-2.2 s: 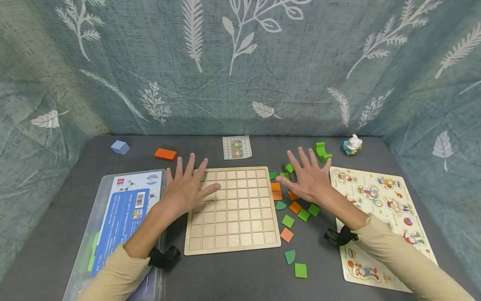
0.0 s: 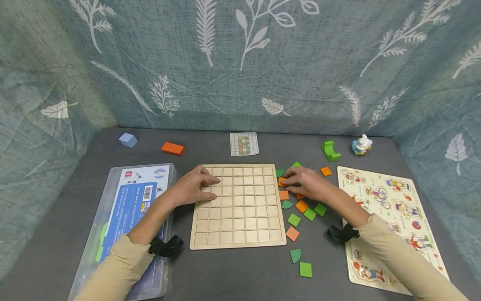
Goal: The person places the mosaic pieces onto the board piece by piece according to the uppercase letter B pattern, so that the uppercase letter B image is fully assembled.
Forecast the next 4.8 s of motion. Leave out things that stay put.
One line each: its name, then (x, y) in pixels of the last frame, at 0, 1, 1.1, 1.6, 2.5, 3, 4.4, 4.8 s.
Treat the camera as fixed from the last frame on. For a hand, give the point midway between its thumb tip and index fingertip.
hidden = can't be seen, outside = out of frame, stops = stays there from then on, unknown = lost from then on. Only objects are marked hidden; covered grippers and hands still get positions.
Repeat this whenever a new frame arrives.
orange square tile: (282, 181) (281, 181) (281, 180) (281, 180) (232, 180) (227, 179) stops
right hand: (274, 186) (272, 186) (272, 185) (272, 185) (224, 182) (219, 182) (308, 163) (311, 167)

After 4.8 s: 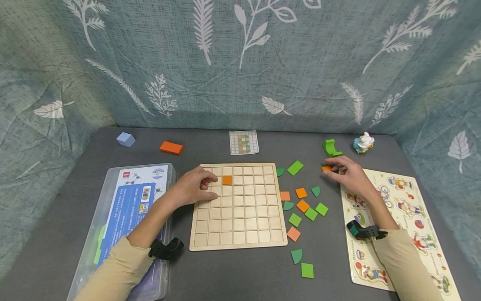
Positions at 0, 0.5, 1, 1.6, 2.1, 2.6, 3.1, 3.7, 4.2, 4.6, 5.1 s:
orange square tile: (326, 169) (327, 170) (326, 171) (260, 187) (249, 188) stops
right hand: (312, 166) (312, 169) (312, 170) (249, 187) (237, 189) (237, 189) (237, 188) (275, 187) (280, 192) (284, 191) (286, 192)

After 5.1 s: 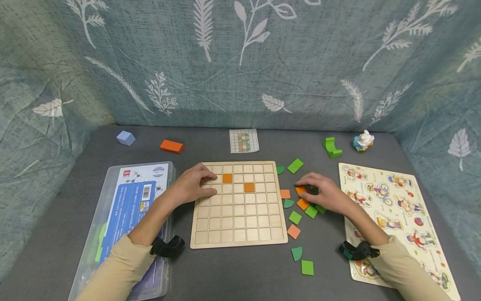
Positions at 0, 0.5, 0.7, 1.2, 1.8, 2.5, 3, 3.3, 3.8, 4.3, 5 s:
orange square tile: (301, 191) (300, 191) (293, 185) (231, 199) stops
light green square tile: (298, 163) (298, 163) (298, 163) (298, 163) (298, 163) (298, 163) (298, 163) (299, 164) (300, 164) (256, 175) (238, 179)
right hand: (287, 190) (288, 191) (280, 187) (221, 200) (218, 201) (274, 170) (288, 161) (287, 162) (289, 163) (248, 175) (228, 180)

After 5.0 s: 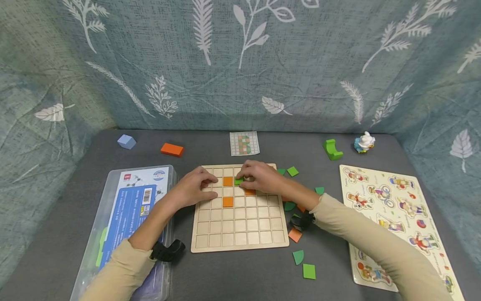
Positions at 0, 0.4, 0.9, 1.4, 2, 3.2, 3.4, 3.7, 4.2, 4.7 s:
dark green quarter-circle tile: (281, 171) (281, 171) (281, 171) (281, 173) (283, 171) (251, 182) stops
right hand: (229, 182) (230, 183) (270, 174) (268, 175) (269, 175) (237, 178) (236, 181) (243, 183) (276, 208) (279, 213)

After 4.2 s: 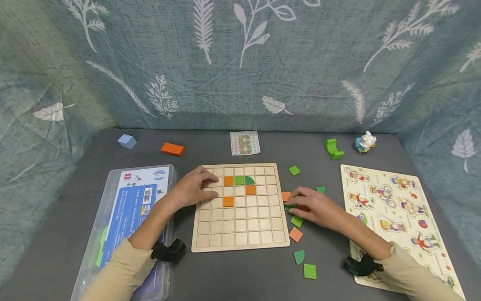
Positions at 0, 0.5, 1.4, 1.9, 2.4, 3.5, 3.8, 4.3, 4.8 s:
dark green quarter-circle tile: (289, 207) (290, 206) (249, 202) stops
light green square tile: (313, 214) (313, 214) (313, 214) (313, 214) (313, 214) (313, 208) (262, 201) (231, 191) (226, 191)
right hand: (277, 207) (280, 213) (240, 203) (247, 203) (301, 208) (302, 212) (257, 202) (222, 193) (220, 194)

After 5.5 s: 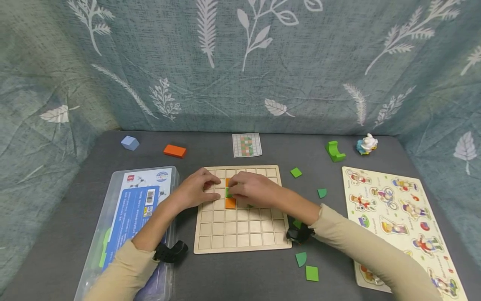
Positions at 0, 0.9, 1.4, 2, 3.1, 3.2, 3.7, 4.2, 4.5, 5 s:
light green square tile: (326, 211) (326, 211) (326, 211) (314, 205) (241, 201) stops
right hand: (224, 195) (312, 210) (314, 212) (301, 207) (233, 202) (233, 202) (233, 204) (272, 186) (294, 182) (286, 170)

